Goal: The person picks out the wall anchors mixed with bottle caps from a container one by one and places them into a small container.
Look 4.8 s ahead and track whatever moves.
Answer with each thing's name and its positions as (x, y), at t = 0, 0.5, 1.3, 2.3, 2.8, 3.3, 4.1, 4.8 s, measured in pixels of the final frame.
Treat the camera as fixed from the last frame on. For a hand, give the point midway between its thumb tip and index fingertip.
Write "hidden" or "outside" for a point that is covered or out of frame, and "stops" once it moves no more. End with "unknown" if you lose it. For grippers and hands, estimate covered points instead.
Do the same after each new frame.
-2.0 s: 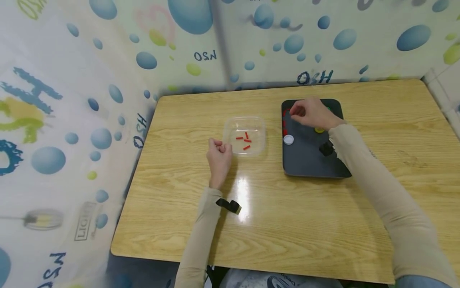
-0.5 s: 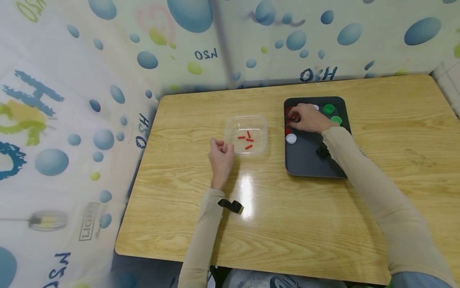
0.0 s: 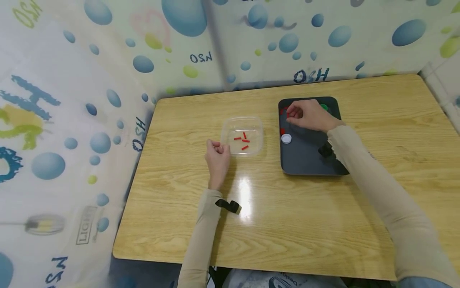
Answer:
red wall anchor: (290, 115) (283, 111) (270, 113) (261, 118) (248, 124) (249, 145) stops
right hand: (285, 118) (280, 112) (266, 116) (257, 121) (244, 127) (241, 131) (273, 117) (285, 128)

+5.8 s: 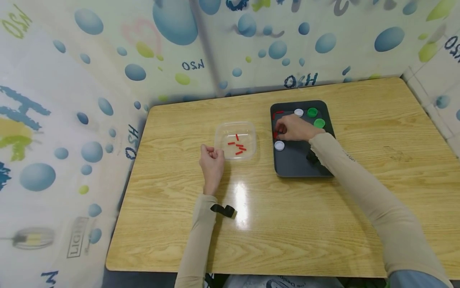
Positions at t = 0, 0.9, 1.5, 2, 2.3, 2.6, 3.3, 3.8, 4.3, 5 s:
red wall anchor: (277, 133) (275, 122) (256, 124) (242, 127) (237, 131) (234, 133) hidden hidden hidden hidden
right hand: (273, 135) (272, 125) (253, 126) (239, 130) (234, 133) (231, 136) (233, 136) (242, 132) (261, 125) (275, 126)

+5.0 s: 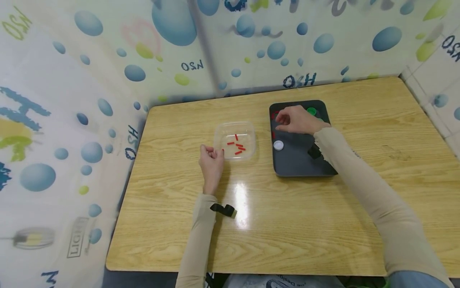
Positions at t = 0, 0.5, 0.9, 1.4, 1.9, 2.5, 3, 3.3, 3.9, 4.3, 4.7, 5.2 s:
red wall anchor: (273, 136) (273, 136) (273, 136) (274, 133) (274, 133) (275, 131) (274, 125) (272, 124) (267, 124) (255, 126) (246, 132) (240, 135)
right hand: (273, 126) (274, 131) (271, 134) (271, 135) (271, 135) (272, 132) (270, 128) (268, 127) (263, 127) (252, 129) (243, 134) (236, 138)

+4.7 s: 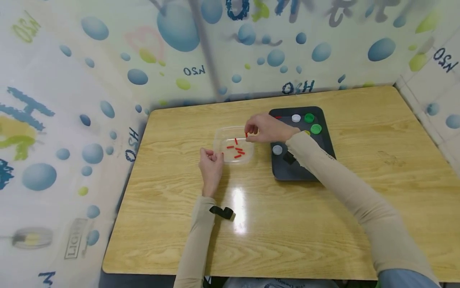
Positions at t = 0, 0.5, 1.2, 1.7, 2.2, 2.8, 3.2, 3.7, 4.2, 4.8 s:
red wall anchor: (247, 135) (240, 138) (224, 156) stops
right hand: (243, 138) (237, 141) (233, 141) (251, 129) (272, 120) (271, 122) (270, 122) (270, 122) (268, 124) (270, 127)

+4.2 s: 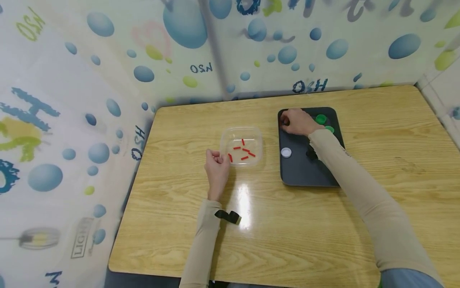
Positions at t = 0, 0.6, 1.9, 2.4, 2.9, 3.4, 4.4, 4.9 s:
red wall anchor: (282, 121) (283, 124) (270, 128) (259, 133) (251, 141) (248, 144) (249, 155) (249, 155)
right hand: (277, 125) (279, 128) (266, 131) (256, 136) (248, 144) (245, 147) (263, 129) (282, 122)

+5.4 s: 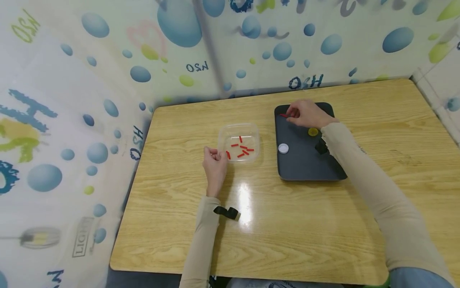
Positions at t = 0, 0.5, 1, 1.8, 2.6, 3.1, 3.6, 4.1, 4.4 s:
red wall anchor: (284, 115) (284, 115) (281, 117) (280, 122) (281, 117) (267, 118) (258, 123) (247, 128) (242, 134)
right hand: (284, 118) (284, 118) (280, 118) (279, 122) (281, 119) (268, 119) (259, 124) (247, 130) (243, 134)

